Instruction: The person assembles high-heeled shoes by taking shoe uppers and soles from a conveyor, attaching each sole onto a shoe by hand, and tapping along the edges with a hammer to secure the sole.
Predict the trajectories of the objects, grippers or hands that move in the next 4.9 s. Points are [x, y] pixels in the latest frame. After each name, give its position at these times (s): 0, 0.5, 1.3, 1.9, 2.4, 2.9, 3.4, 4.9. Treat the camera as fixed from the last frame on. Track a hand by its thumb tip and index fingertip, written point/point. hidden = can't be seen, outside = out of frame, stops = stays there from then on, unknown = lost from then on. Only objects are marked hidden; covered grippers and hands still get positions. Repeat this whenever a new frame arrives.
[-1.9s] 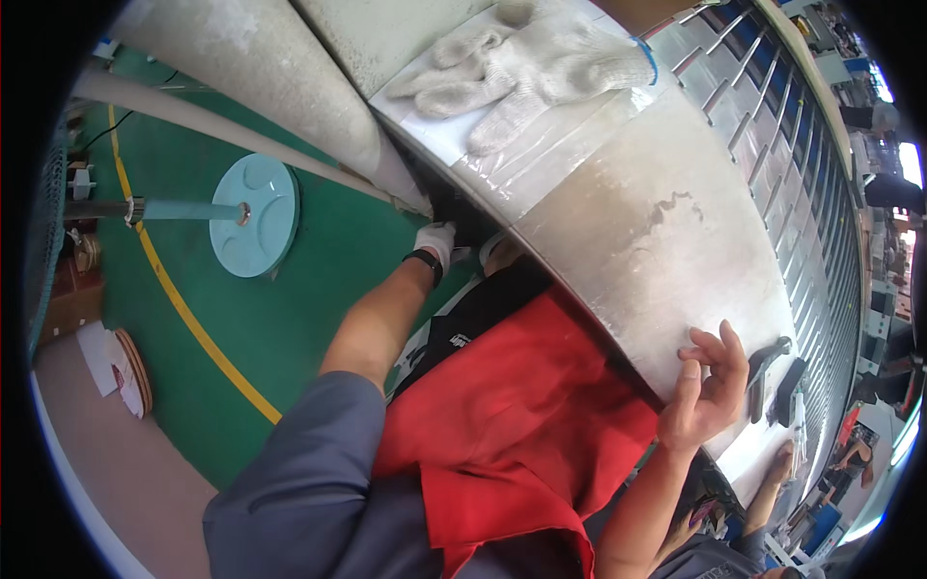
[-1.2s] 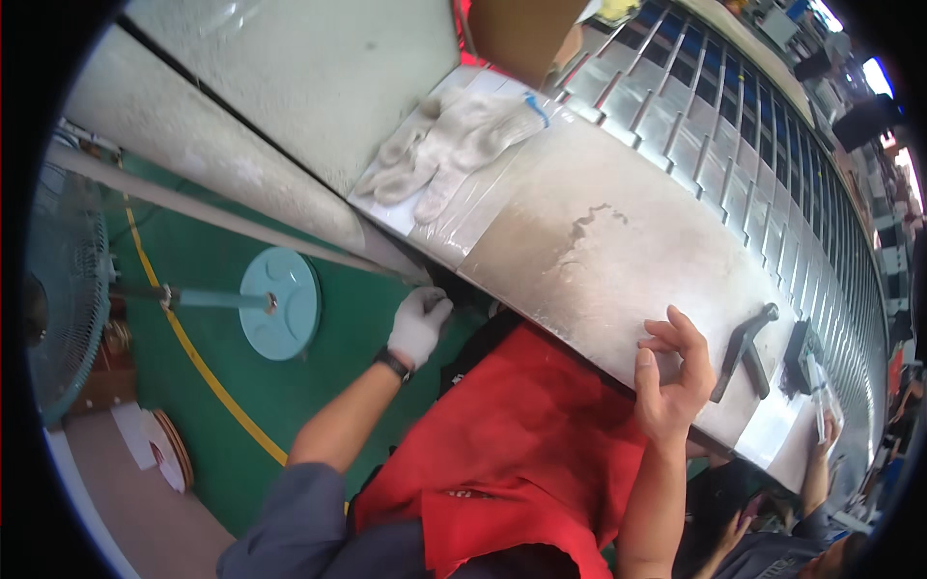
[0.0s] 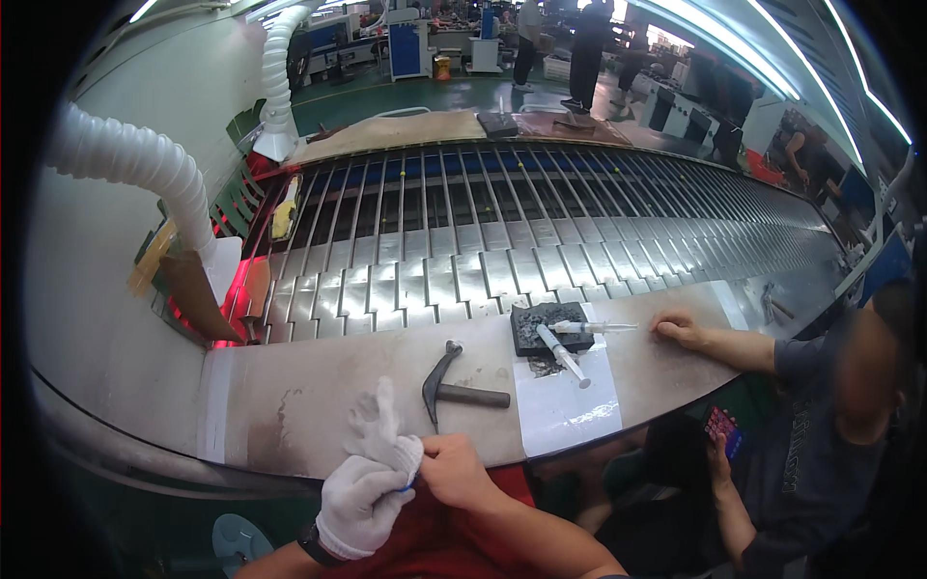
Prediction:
green high-heeled shoe upper: [285, 211] [285, 211] [285, 211] [285, 211] [285, 211] [285, 211] [285, 211] [264, 417]
tan shoe sole with heel: [255, 289] [255, 289] [255, 289] [255, 289] [255, 289] [262, 283] [336, 335] [344, 376]
left hand: [403, 482]/[398, 473] [411, 491]/[409, 484] [426, 564]/[421, 564] [411, 519]/[424, 513] [428, 571]/[449, 557] [262, 311]/[249, 299] [354, 380]/[362, 367] [249, 463]/[222, 415]
right hand: [401, 448]/[403, 454] [442, 435]/[411, 422] [354, 471]/[336, 444] [468, 472]/[324, 428] outside/[255, 519] [380, 416]/[377, 396] [363, 389]/[359, 358] [323, 418]/[337, 417]

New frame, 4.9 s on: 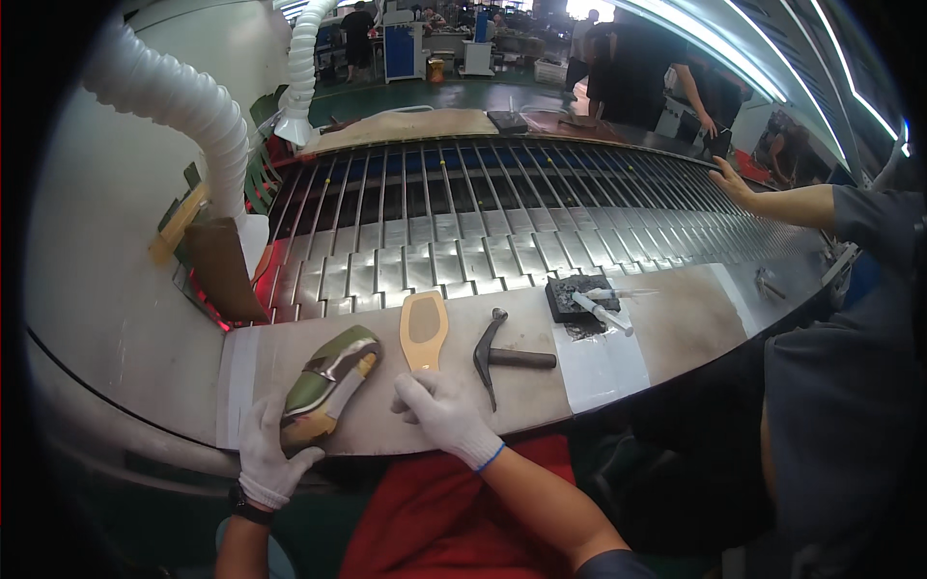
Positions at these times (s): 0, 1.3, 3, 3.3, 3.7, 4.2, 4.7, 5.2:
green high-heeled shoe upper: [327, 388] [300, 372] [318, 387] [334, 375] [311, 388] [312, 388] [303, 390] [321, 391]
tan shoe sole with heel: [423, 337] [441, 471] [467, 502] [290, 426] [236, 417] [248, 417] [240, 415] [228, 410]
left hand: [301, 441]/[277, 389] [225, 332]/[229, 290] [332, 362]/[338, 287] [356, 373]/[364, 303] [319, 384]/[365, 321] [341, 445]/[367, 340] [334, 452]/[359, 343] [261, 307]/[386, 318]
right hand: [399, 382]/[406, 382] [421, 494]/[413, 495] [490, 527]/[475, 489] [402, 469]/[393, 435] [383, 437]/[368, 429] [376, 451]/[366, 444] [364, 454]/[355, 450] [381, 426]/[379, 405]

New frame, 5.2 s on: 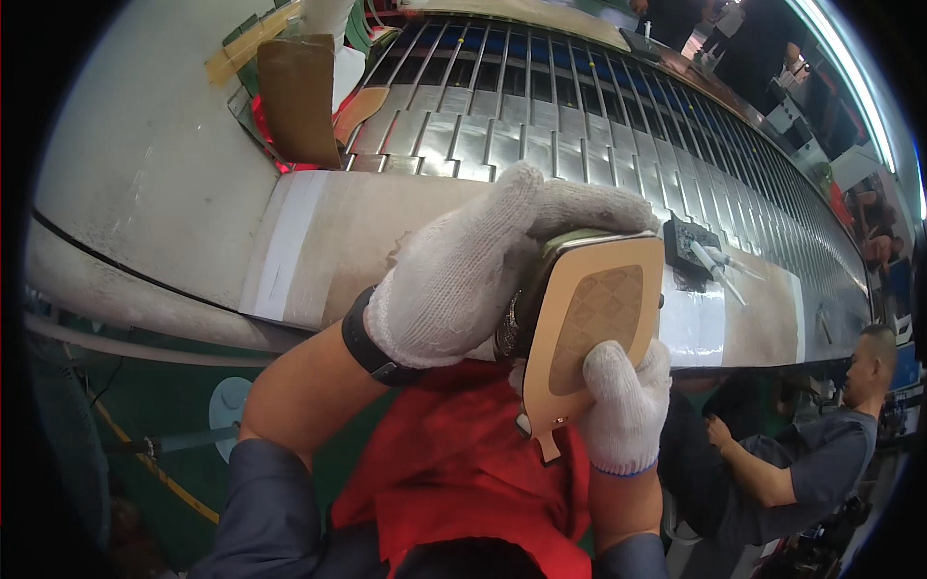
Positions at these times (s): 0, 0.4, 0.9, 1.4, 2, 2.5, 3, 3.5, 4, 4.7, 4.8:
green high-heeled shoe upper: [536, 282] [529, 314] [516, 269] [435, 305] [505, 248] [509, 246] [488, 210] [399, 287] [389, 274] [367, 275] [371, 275]
tan shoe sole with heel: [591, 330] [595, 321] [518, 349] [454, 369] [563, 253] [564, 257] [503, 302] [361, 343] [334, 307] [314, 306] [317, 307]
left hand: [516, 133]/[638, 213] [578, 170]/[632, 207] [480, 272]/[543, 226] [442, 311]/[463, 266] [466, 121]/[564, 143] [512, 210]/[541, 163] [438, 202]/[506, 180] [321, 249]/[359, 238] [315, 229]/[324, 212] [273, 223]/[290, 211] [277, 227]/[292, 215]
right hand: [590, 342]/[553, 309] [594, 332]/[566, 302] [524, 374]/[523, 360] [448, 401]/[457, 381] [568, 284]/[545, 249] [558, 296]/[545, 261] [499, 341]/[494, 323] [394, 373]/[411, 361] [362, 350]/[387, 339] [363, 335]/[388, 331] [365, 334]/[391, 332]

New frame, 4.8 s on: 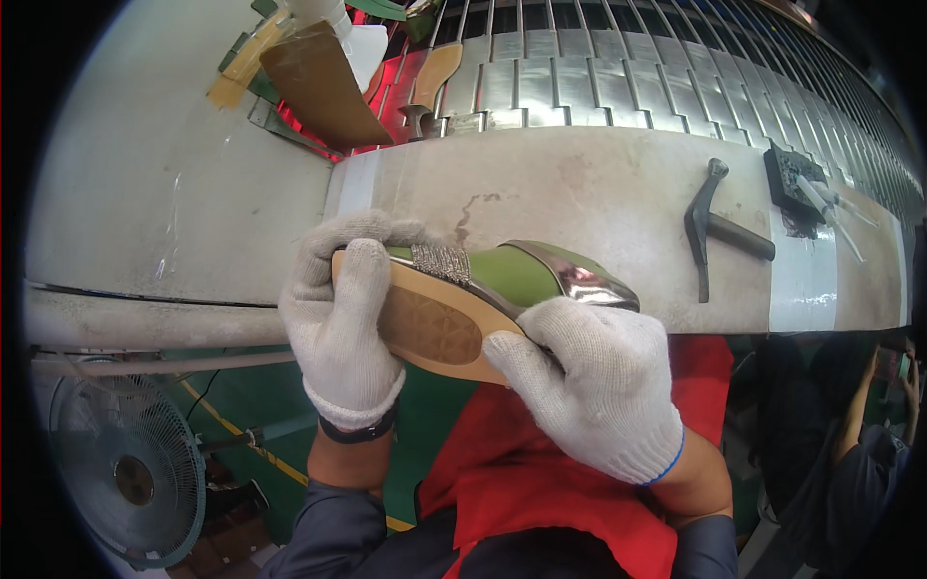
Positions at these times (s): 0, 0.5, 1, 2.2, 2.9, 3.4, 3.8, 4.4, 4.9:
green high-heeled shoe upper: [500, 275] [630, 277] [560, 215] [533, 251] [530, 261] [568, 288] [575, 288] [560, 276] [571, 276]
tan shoe sole with heel: [439, 326] [622, 341] [574, 278] [549, 302] [533, 290] [610, 288] [619, 290] [605, 281] [616, 286]
left hand: [365, 240]/[381, 218] [473, 250]/[613, 175] [500, 151]/[531, 166] [471, 132]/[598, 190] [524, 139]/[554, 156] [601, 124]/[620, 148] [622, 121]/[639, 137] [596, 173]/[617, 132] [617, 218]/[630, 138]
right hand: [502, 344]/[532, 338] [627, 355]/[675, 173] [618, 353]/[625, 320] [593, 281]/[560, 212] [599, 225]/[603, 205] [584, 175]/[644, 180] [622, 188]/[614, 158] [606, 233]/[610, 235] [634, 212]/[622, 215]

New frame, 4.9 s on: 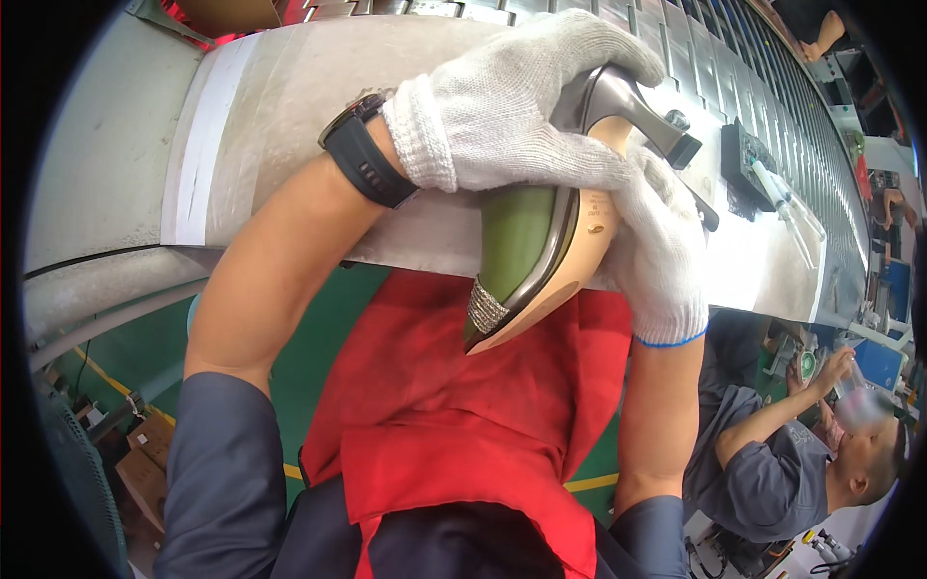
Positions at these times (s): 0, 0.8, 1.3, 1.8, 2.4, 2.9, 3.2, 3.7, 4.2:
green high-heeled shoe upper: [529, 217] [539, 223] [535, 211] [433, 179] [421, 198] [423, 179] [428, 175] [432, 175] [446, 163]
tan shoe sole with heel: [587, 239] [596, 244] [579, 252] [451, 220] [430, 244] [427, 234] [441, 232] [453, 224] [452, 223]
left hand: [623, 164]/[655, 79] [643, 112]/[661, 68] [632, 127]/[634, 48] [435, 293]/[381, 185] [406, 260]/[395, 217] [404, 232]/[389, 222] [410, 239]/[384, 228] [415, 228]/[388, 228] [424, 229]/[400, 222]
right hand: [619, 158]/[595, 156] [594, 170]/[609, 178] [572, 165]/[602, 165] [505, 205]/[503, 114] [470, 226]/[467, 210] [471, 219]/[477, 199] [484, 213]/[491, 193] [485, 213]/[491, 196] [487, 213]/[492, 208]

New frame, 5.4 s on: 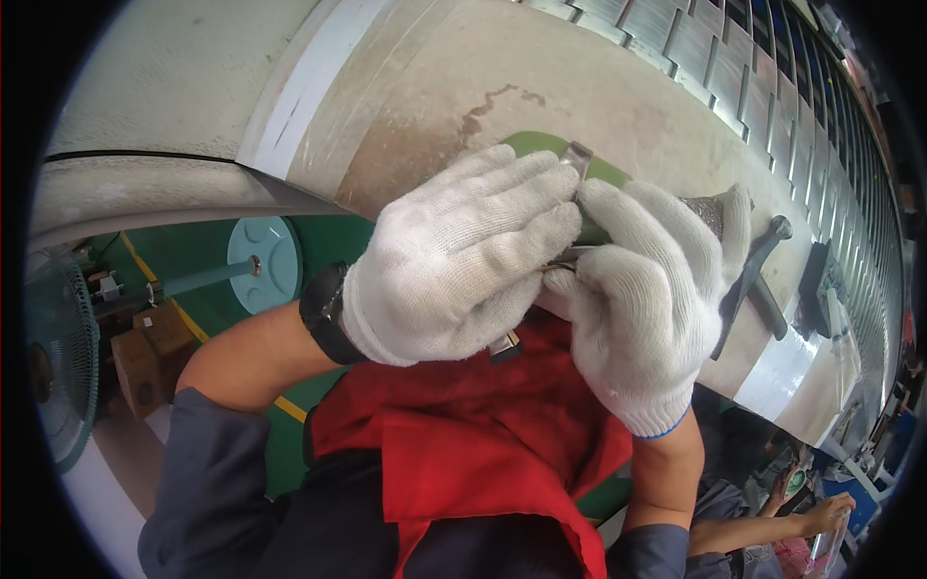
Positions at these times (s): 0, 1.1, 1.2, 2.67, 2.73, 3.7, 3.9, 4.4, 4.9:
green high-heeled shoe upper: [587, 188] [619, 210] [623, 212] [651, 237] [648, 240] [664, 237] [658, 235] [610, 215] [610, 216]
tan shoe sole with heel: [553, 269] [627, 251] [630, 261] [658, 265] [653, 269] [669, 263] [652, 263] [596, 261] [586, 262]
cobbler's hammer: [756, 282] [756, 282] [756, 282] [781, 328] [770, 325] [685, 372] [578, 395] [577, 385] [514, 389]
left hand: [514, 258]/[585, 203] [576, 249]/[586, 187] [579, 240]/[604, 166] [606, 278]/[699, 187] [595, 280]/[698, 183] [621, 280]/[707, 182] [604, 277]/[699, 183] [584, 210]/[628, 155] [581, 211]/[623, 158]
right hand: [567, 266]/[597, 267] [644, 257]/[682, 212] [690, 253]/[732, 210] [732, 301]/[756, 255] [729, 295]/[740, 258] [618, 350]/[661, 306] [550, 330]/[589, 302] [529, 338]/[573, 292] [479, 332]/[504, 291]

